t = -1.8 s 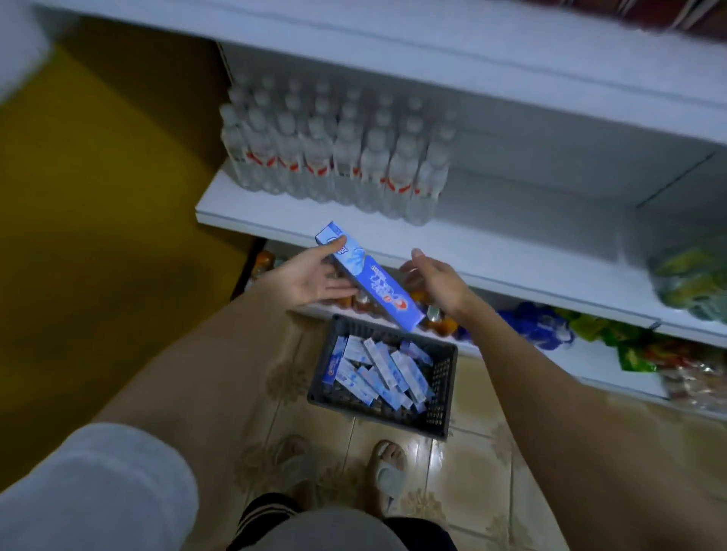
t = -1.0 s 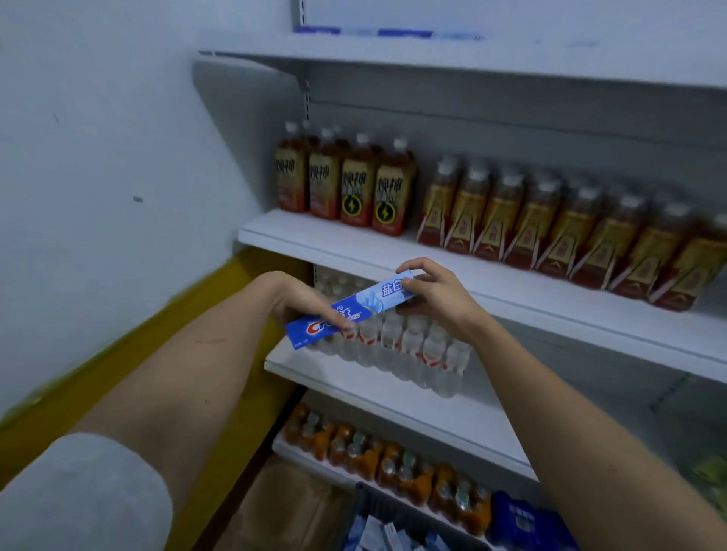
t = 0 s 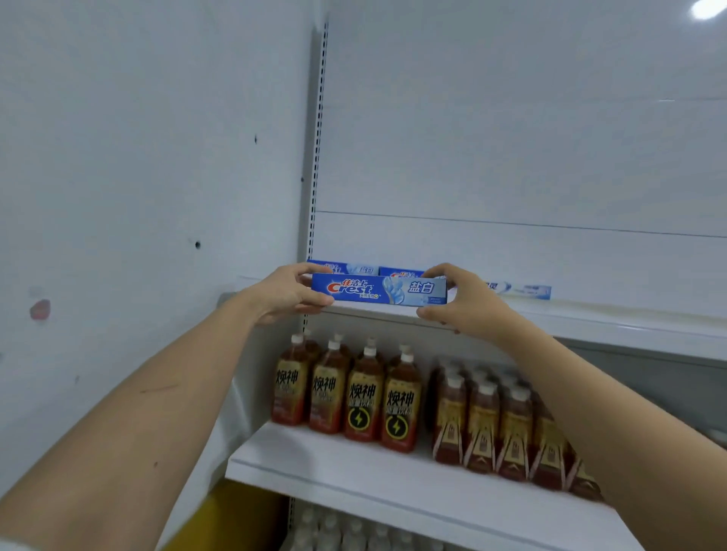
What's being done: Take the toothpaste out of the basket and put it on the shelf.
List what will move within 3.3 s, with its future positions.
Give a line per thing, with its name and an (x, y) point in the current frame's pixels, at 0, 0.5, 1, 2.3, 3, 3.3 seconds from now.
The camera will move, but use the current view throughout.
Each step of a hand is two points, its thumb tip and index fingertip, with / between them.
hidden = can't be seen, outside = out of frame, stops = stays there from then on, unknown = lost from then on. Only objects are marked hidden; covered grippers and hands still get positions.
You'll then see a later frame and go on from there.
blue Crest toothpaste box: (378, 290) (355, 268) (336, 270) stops
left hand: (334, 296)/(334, 271) (320, 274)/(315, 257) (310, 272)/(306, 260) (357, 281)/(342, 274) (386, 418)/(361, 414) (404, 534)/(376, 530)
right hand: (420, 308)/(424, 278) (392, 284)/(392, 260) (371, 279)/(369, 260) (395, 270)/(395, 277) (395, 421)/(396, 413) outside/(413, 536)

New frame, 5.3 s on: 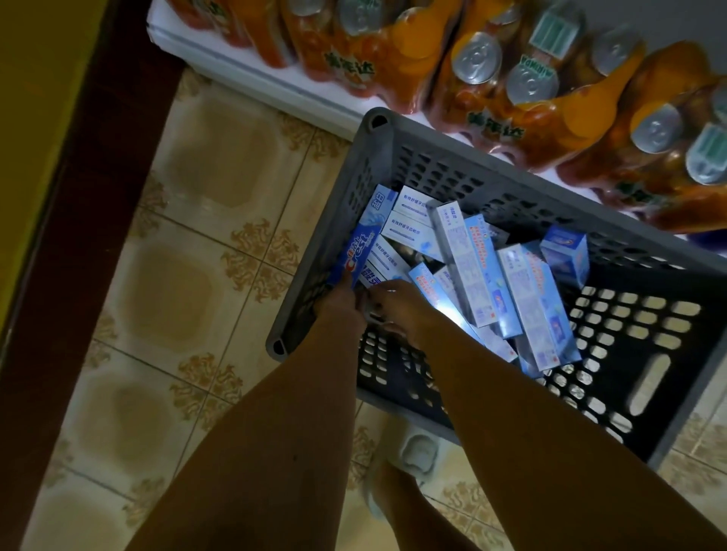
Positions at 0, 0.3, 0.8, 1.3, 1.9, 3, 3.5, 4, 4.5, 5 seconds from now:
blue Crest toothpaste box: (363, 235) (371, 253) (447, 391) hidden hidden hidden hidden hidden hidden hidden
left hand: (349, 268)/(354, 280) (370, 291)/(367, 302) (266, 449)/(281, 418) unknown
right hand: (366, 289)/(368, 295) (390, 269)/(393, 283) (704, 310)/(686, 277) unknown

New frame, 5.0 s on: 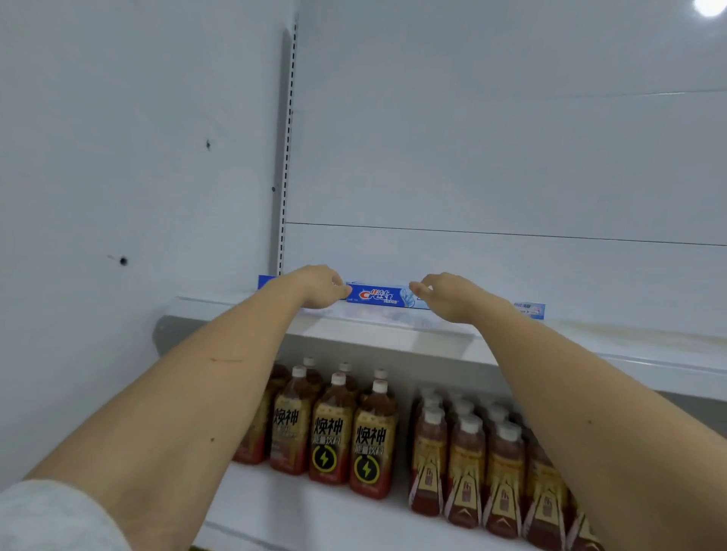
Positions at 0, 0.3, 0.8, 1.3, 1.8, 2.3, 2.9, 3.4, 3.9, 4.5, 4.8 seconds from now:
left hand: (350, 286)/(340, 286) (357, 312)/(344, 298) (364, 443)/(348, 433) outside outside outside outside outside outside outside outside
right hand: (417, 288)/(424, 292) (414, 303)/(409, 299) (375, 468)/(383, 442) outside outside outside outside outside outside outside outside

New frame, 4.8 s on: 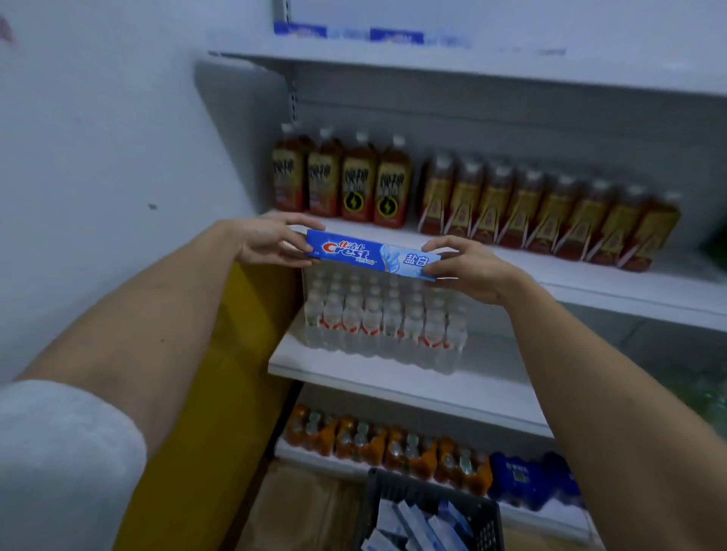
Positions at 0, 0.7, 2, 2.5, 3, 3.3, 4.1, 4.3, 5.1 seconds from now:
blue Crest toothpaste box: (373, 255) (366, 27) (313, 32) stops
left hand: (313, 247)/(325, 232) (301, 25)/(299, 4) (278, 37)/(275, 27) (281, 18)/(269, 9) outside/(299, 4) (354, 39)/(333, 52) (407, 326)/(385, 327) (423, 363)/(400, 362) (457, 509)/(452, 517)
right hand: (424, 273)/(424, 256) (420, 51)/(425, 34) (360, 45)/(359, 33) (366, 21)/(367, 19) outside/(398, 22) (393, 32)/(408, 36) (414, 336)/(427, 329) (442, 376)/(451, 369) (466, 515)/(464, 517)

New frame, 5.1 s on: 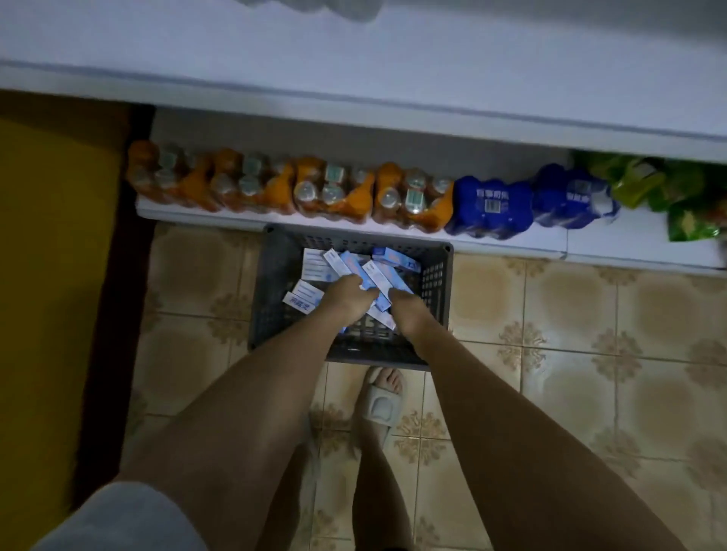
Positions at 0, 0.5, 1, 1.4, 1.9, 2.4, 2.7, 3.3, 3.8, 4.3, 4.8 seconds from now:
blue Crest toothpaste box: (396, 259) (396, 258) (397, 274) (386, 285) (350, 300) (302, 317) (150, 290) hidden hidden hidden hidden
left hand: (378, 286)/(371, 293) (392, 255)/(378, 258) (385, 285)/(375, 270) (386, 280)/(380, 275) (360, 299)/(349, 280) (296, 330)/(319, 287) unknown
right hand: (391, 291)/(386, 297) (398, 275)/(388, 275) (395, 272)/(383, 275) (374, 288)/(375, 295) (334, 321)/(361, 306) (361, 282)/(352, 290) (317, 150)/(311, 98) unknown

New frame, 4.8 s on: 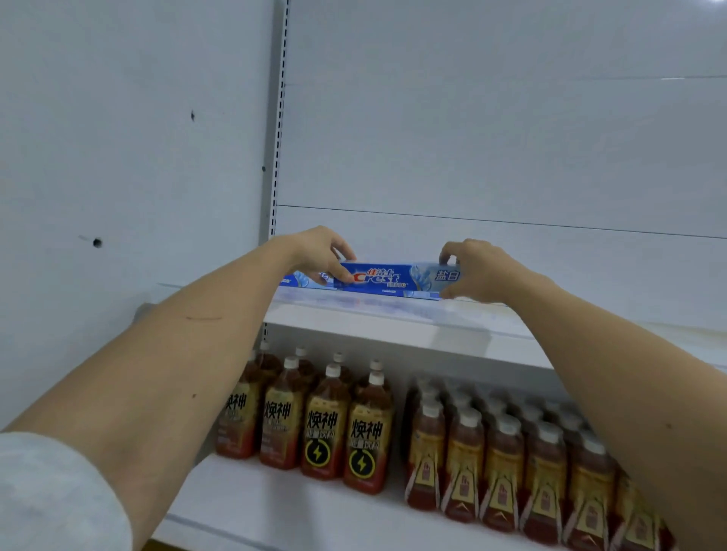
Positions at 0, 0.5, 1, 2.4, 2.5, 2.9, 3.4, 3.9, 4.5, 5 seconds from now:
blue Crest toothpaste box: (398, 277) (386, 288) (388, 288) hidden hidden hidden hidden hidden hidden hidden
left hand: (353, 281)/(353, 265) (351, 290)/(350, 278) (355, 269)/(346, 259) outside outside outside outside outside outside outside
right hand: (442, 294)/(442, 267) (428, 299)/(424, 281) (428, 281)/(433, 264) outside outside outside outside outside outside outside

